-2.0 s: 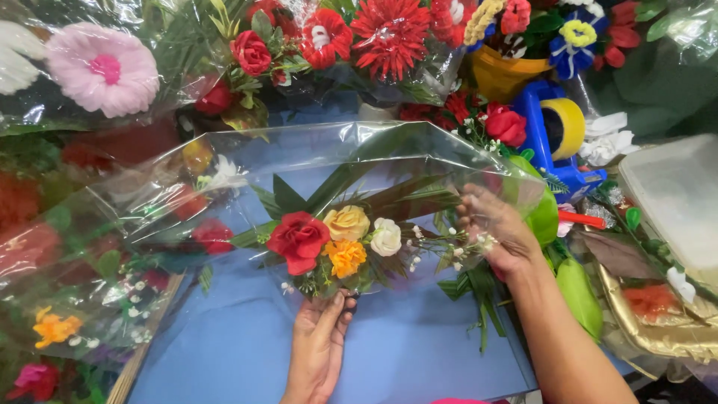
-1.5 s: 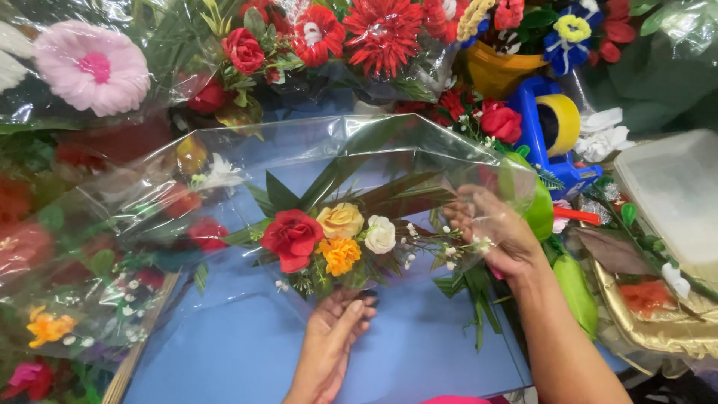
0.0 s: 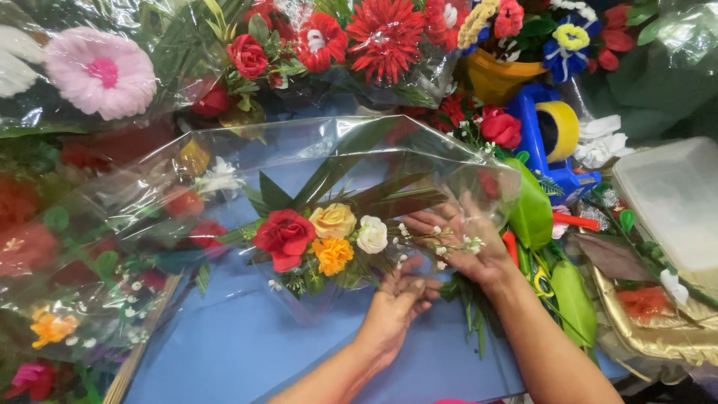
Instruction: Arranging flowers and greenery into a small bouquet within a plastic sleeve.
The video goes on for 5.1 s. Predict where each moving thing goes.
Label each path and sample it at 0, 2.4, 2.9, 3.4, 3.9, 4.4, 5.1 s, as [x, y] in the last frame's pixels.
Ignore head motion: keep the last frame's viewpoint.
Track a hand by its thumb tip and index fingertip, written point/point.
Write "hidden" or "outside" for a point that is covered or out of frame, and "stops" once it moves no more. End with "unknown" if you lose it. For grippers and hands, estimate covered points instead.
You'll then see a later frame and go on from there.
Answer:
small bouquet of red, yellow, orange and white flowers: [330, 236] [332, 237] [332, 237] [332, 237] [316, 238] stops
clear plastic sleeve: [278, 200] [264, 205] [264, 205] [268, 209] [262, 217] stops
right hand: [463, 190]/[422, 201] [489, 171]/[490, 164] [489, 185]/[478, 170] [433, 245]/[418, 218] [400, 266]/[390, 239] [437, 231]/[440, 217] [441, 210]/[448, 204]

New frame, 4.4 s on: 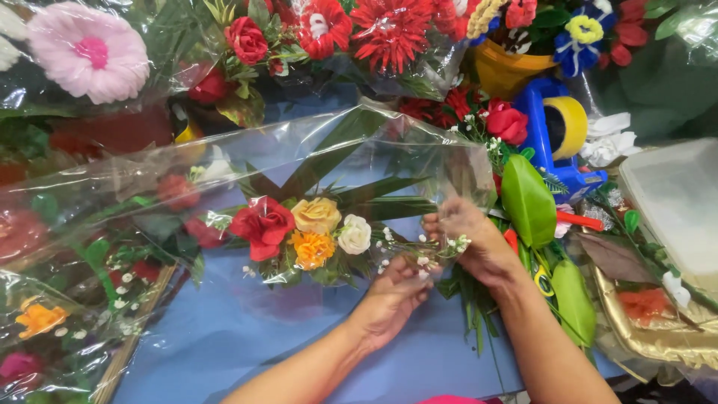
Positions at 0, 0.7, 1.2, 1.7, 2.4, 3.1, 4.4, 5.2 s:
small bouquet of red, yellow, orange and white flowers: [313, 232] [313, 230] [313, 230] [313, 227] [308, 227] [306, 226] stops
clear plastic sleeve: [257, 210] [257, 207] [258, 207] [256, 206] [252, 204] [250, 202] stops
left hand: [430, 279]/[421, 262] [428, 234]/[421, 207] [425, 230]/[415, 213] [416, 211]/[422, 211] [410, 203]/[414, 205] [407, 210]/[409, 215] [404, 208]/[409, 210] [407, 208]/[416, 211]
right hand: [438, 228]/[441, 213] [443, 206]/[450, 201] [446, 202]/[450, 199] [437, 209]/[439, 207] [434, 220]/[433, 209] [606, 194]/[601, 188] [600, 180]/[601, 184] [591, 182]/[600, 186]

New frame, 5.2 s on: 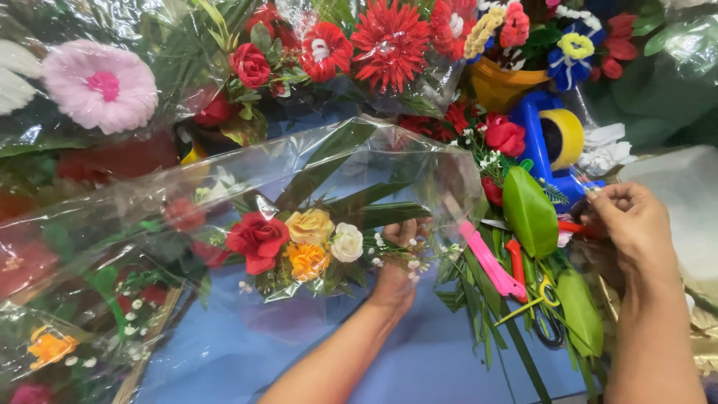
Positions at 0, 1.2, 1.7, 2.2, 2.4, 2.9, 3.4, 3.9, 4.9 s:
strip of clear tape: [581, 182] [585, 185] [591, 188] [586, 193] [504, 216] [442, 226] [426, 224] [433, 225] hidden
left hand: [412, 222]/[421, 224] [412, 226]/[411, 232] [411, 226]/[412, 233] [412, 223]/[415, 228] [412, 222]/[418, 225] [410, 212]/[424, 216] [407, 204]/[414, 213] [407, 211]/[415, 216] [412, 213]/[410, 215]
right hand: [591, 191]/[600, 195] [594, 197]/[602, 202] [600, 198]/[608, 200] [596, 202]/[592, 195] [519, 221]/[512, 215] [450, 232]/[449, 227] [429, 232]/[427, 218] [437, 230]/[438, 217] [422, 223]/[427, 220]

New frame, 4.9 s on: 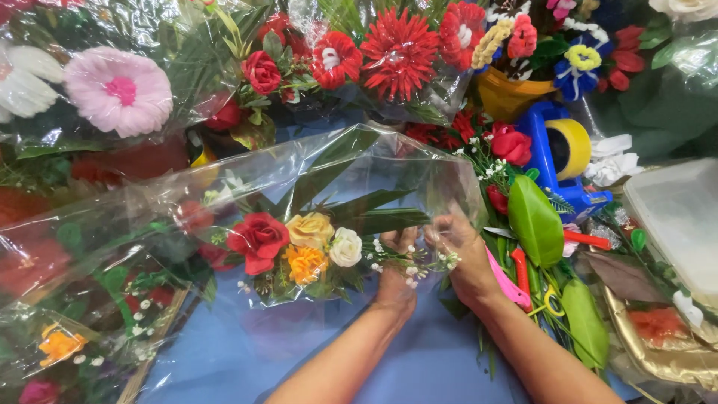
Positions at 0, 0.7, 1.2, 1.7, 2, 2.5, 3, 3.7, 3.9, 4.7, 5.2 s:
right hand: [424, 232]/[430, 229] [419, 238]/[432, 225] [421, 234]/[427, 229] [416, 231]/[423, 215] [416, 229]/[423, 216] [416, 222]/[424, 215] [426, 214]/[428, 211] [419, 224]/[424, 217] [422, 225]/[427, 215] [420, 226]/[434, 193] [421, 225]/[435, 195]

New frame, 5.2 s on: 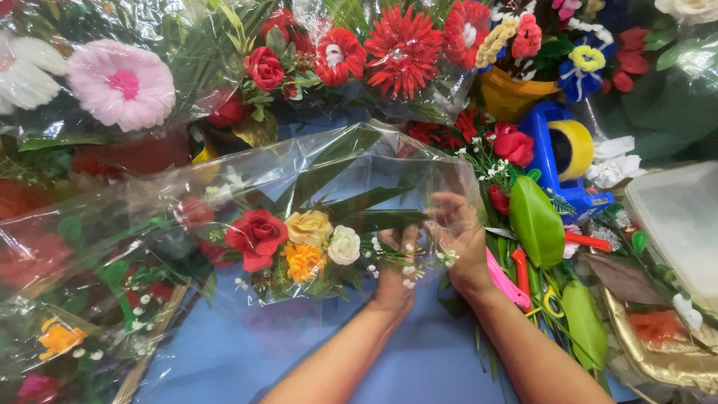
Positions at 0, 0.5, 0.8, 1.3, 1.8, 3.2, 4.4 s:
left hand: [421, 213]/[413, 221] [421, 213]/[411, 215] [421, 219]/[415, 217] [415, 218]/[408, 222] [411, 217]/[403, 223] [409, 286]/[403, 268] [404, 273]/[396, 267]
right hand: [422, 224]/[437, 194] [422, 223]/[436, 196] [421, 226]/[438, 188] [430, 219]/[439, 190] [425, 222]/[443, 183] [438, 246]/[420, 231] [432, 255]/[425, 224]

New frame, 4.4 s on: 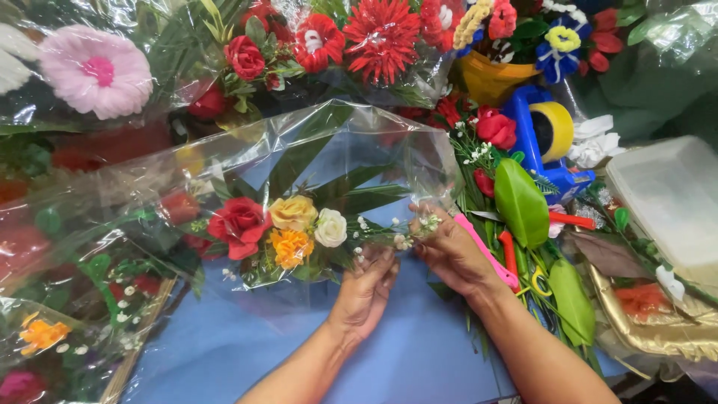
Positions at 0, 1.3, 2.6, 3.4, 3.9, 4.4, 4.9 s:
left hand: [391, 255]/[383, 250] [387, 242]/[387, 232] [381, 242]/[380, 232] [377, 245]/[380, 234] stops
right hand: [417, 235]/[410, 206] [416, 224]/[417, 220] [424, 209]/[425, 193] [579, 166]/[580, 176] [585, 164]/[588, 165] [586, 185]/[590, 188] [581, 185]/[586, 190]

